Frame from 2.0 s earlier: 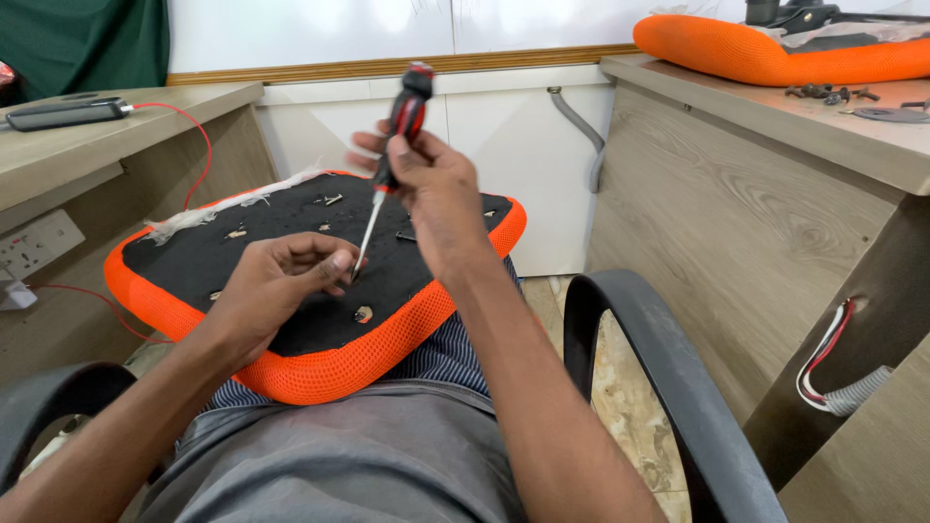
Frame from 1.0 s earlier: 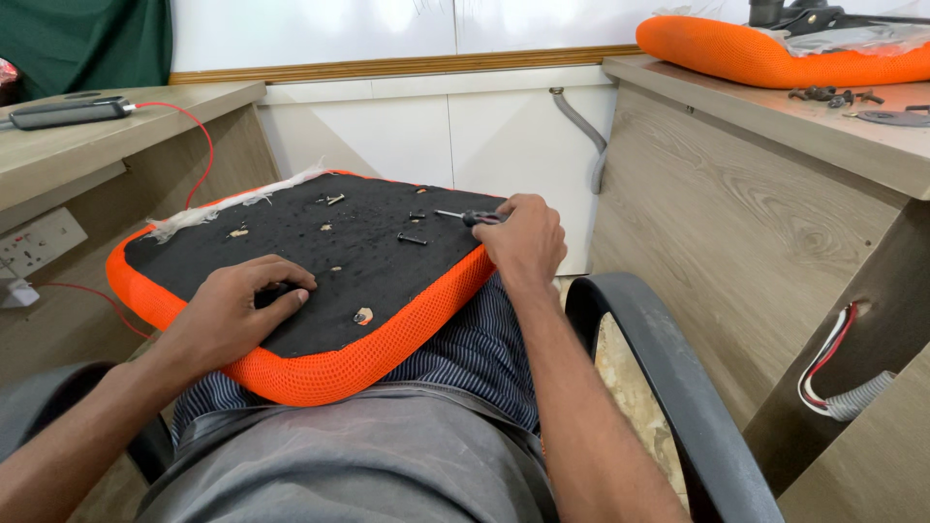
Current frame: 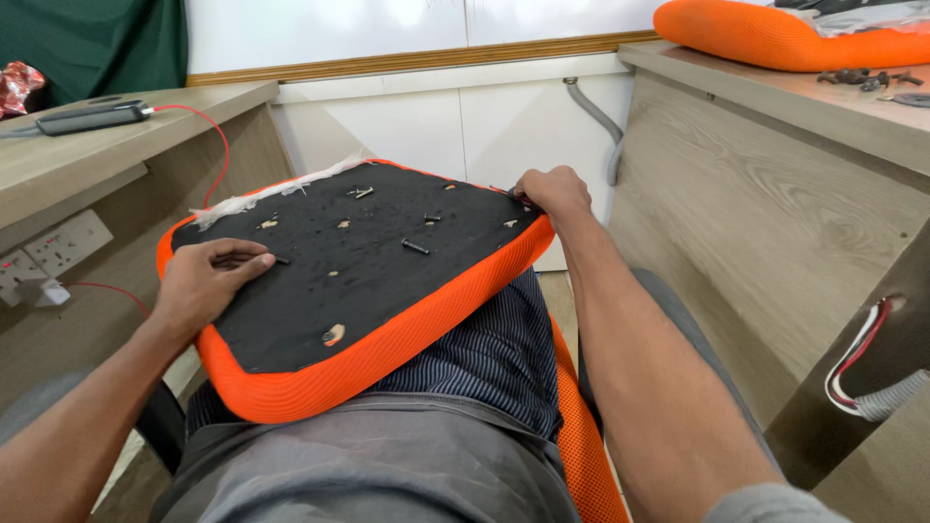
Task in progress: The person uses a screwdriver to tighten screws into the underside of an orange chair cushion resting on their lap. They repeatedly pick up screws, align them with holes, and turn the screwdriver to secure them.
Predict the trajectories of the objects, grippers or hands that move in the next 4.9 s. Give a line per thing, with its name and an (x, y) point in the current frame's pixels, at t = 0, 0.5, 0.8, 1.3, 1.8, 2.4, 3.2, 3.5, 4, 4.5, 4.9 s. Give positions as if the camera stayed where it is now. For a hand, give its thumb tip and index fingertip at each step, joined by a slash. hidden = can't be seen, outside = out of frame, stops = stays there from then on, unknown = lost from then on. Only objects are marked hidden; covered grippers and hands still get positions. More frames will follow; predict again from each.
red and black screwdriver: (517, 193) (561, 238) (540, 173) (432, 176) (397, 194) (392, 201) (376, 211) stops
orange seat cushion with black underside: (356, 264) (344, 285) (346, 282) (353, 279) (364, 278) stops
black screw: (280, 260) (261, 269) hidden hidden hidden hidden hidden hidden (304, 275) stops
left hand: (268, 263)/(261, 254) (267, 258)/(264, 252) (270, 270)/(254, 255) (274, 278)/(276, 262) (302, 282)/(303, 270) (298, 284)/(305, 270) (297, 286)/(304, 253) (298, 284)/(298, 254) (304, 287)/(306, 259) (302, 286)/(308, 257) (305, 283)/(300, 248)
right hand: (524, 192)/(537, 198) (558, 225)/(570, 240) (547, 182)/(557, 200) (433, 186)/(434, 211) (400, 206)/(406, 228) (397, 212)/(405, 234) (386, 223)/(397, 236) stops

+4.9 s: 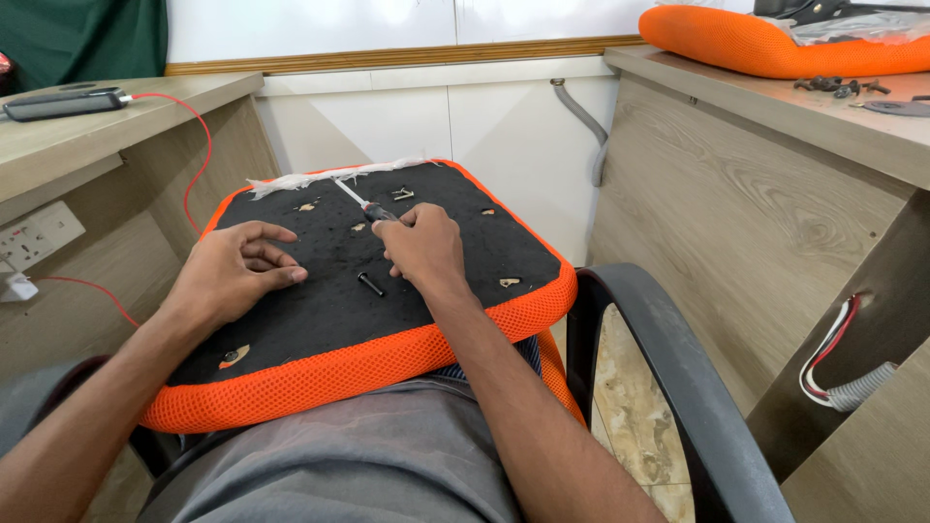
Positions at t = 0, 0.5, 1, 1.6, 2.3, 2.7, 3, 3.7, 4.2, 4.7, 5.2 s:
red and black screwdriver: (372, 211) (353, 186) (282, 152) (282, 147) (277, 145) (267, 144) (274, 150) (257, 153) (253, 153) (246, 154) (255, 155)
left hand: (296, 278)/(291, 243) (285, 248)/(263, 197) (271, 231)/(256, 212) (277, 236)/(277, 228) (291, 247)/(287, 232) (281, 250)/(283, 236) (287, 248)/(290, 234) (288, 251)/(289, 237) (287, 249)/(293, 243) (282, 246)/(285, 238) (283, 242)/(284, 239)
right hand: (380, 225)/(395, 235) (353, 199)/(377, 186) (260, 141)/(289, 137) (241, 129)/(283, 142) (224, 135)/(274, 140) (250, 147)/(265, 131) (257, 168)/(274, 170) (244, 183)/(282, 171) (264, 165)/(265, 149) (245, 172)/(254, 162) (245, 182)/(270, 172)

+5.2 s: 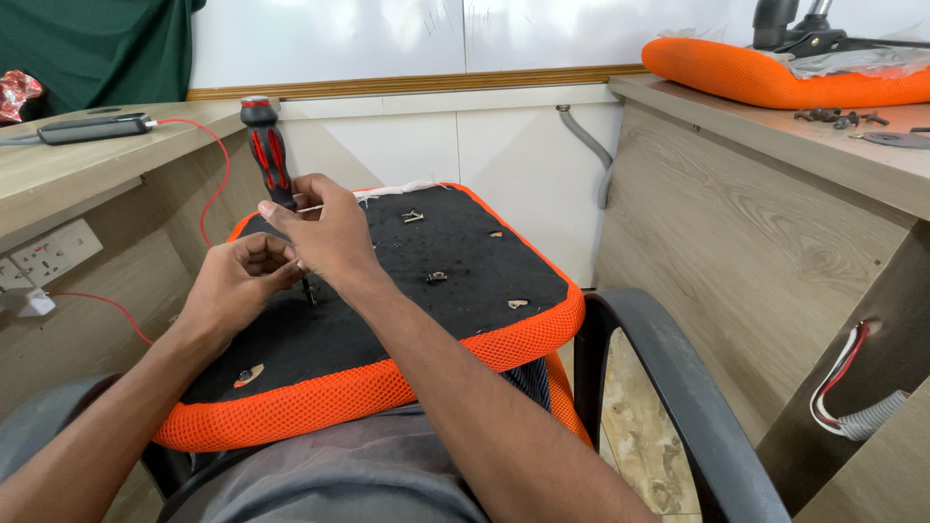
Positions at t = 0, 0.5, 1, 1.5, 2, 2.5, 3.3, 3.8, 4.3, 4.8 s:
right hand: (267, 207)/(290, 197) (263, 204)/(299, 192) (262, 200)/(278, 193) (276, 204)/(289, 189) (272, 202)/(283, 187) (271, 202)/(270, 187) (282, 198)/(275, 195) (266, 208)/(293, 194) (266, 216)/(278, 207) (278, 198)/(275, 184)

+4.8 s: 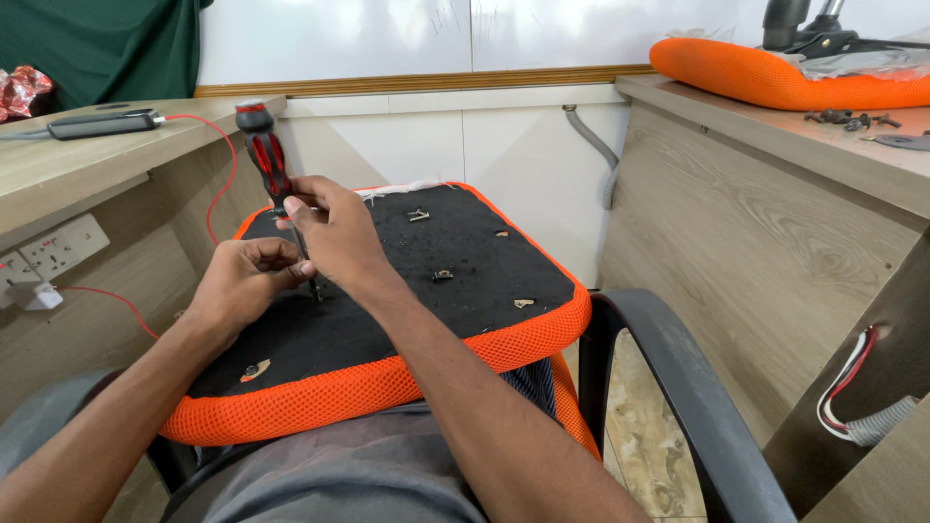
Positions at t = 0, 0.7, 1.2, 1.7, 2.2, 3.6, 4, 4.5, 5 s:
red and black screwdriver: (276, 185) (288, 185) (284, 185) (284, 184) (297, 184) (283, 186) (290, 188) (287, 189) (296, 186)
right hand: (285, 196)/(281, 182) (284, 207)/(283, 205) (284, 211)/(305, 200) (281, 200)/(293, 189) (286, 202)/(282, 194) (290, 205)/(284, 176) (273, 216)/(299, 180) (281, 212)/(293, 198) (293, 204)/(280, 205)

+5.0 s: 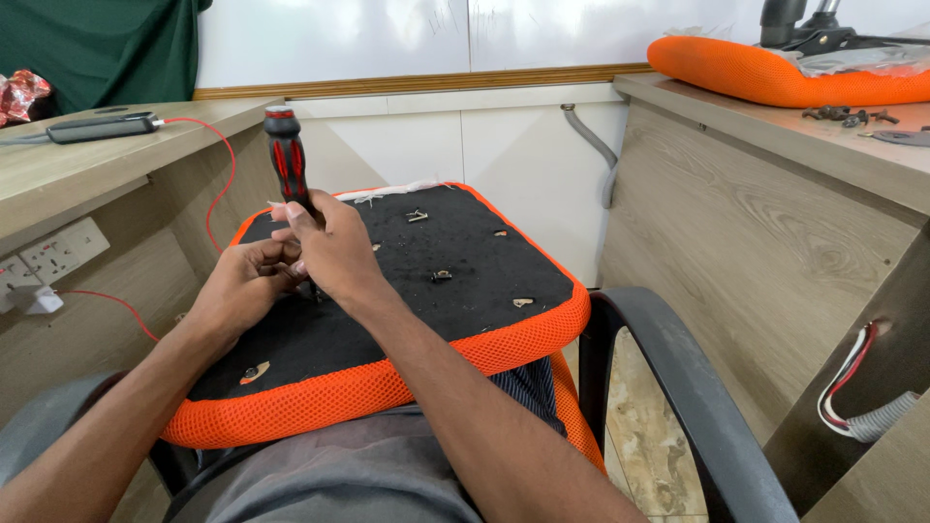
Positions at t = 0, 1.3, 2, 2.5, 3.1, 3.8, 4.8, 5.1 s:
right hand: (290, 205)/(278, 206) (273, 214)/(306, 205) (284, 216)/(296, 208) (293, 215)/(301, 205) (284, 213)/(291, 215) (294, 215)/(301, 205) stops

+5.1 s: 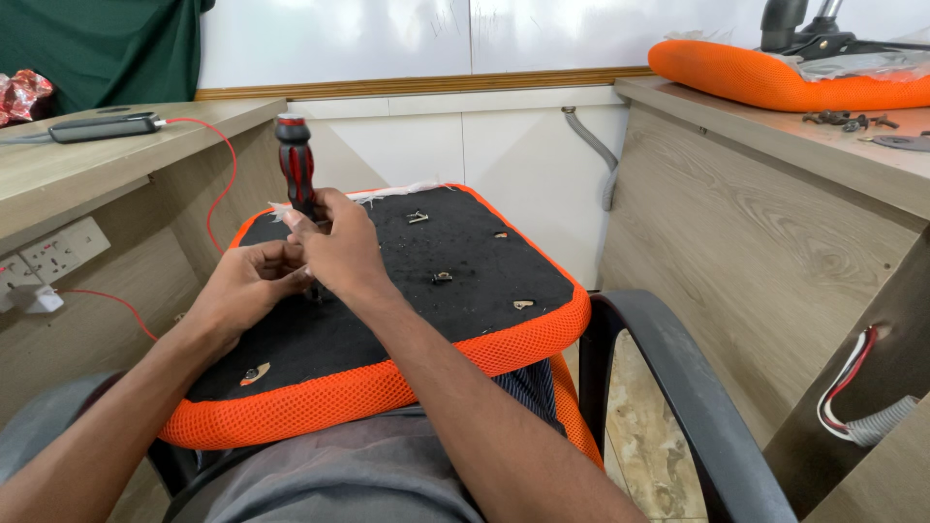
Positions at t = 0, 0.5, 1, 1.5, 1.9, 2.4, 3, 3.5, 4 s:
red and black screwdriver: (301, 195) (287, 196) (296, 197) (297, 196) (280, 198) (288, 198) (301, 197) (292, 196) (288, 199)

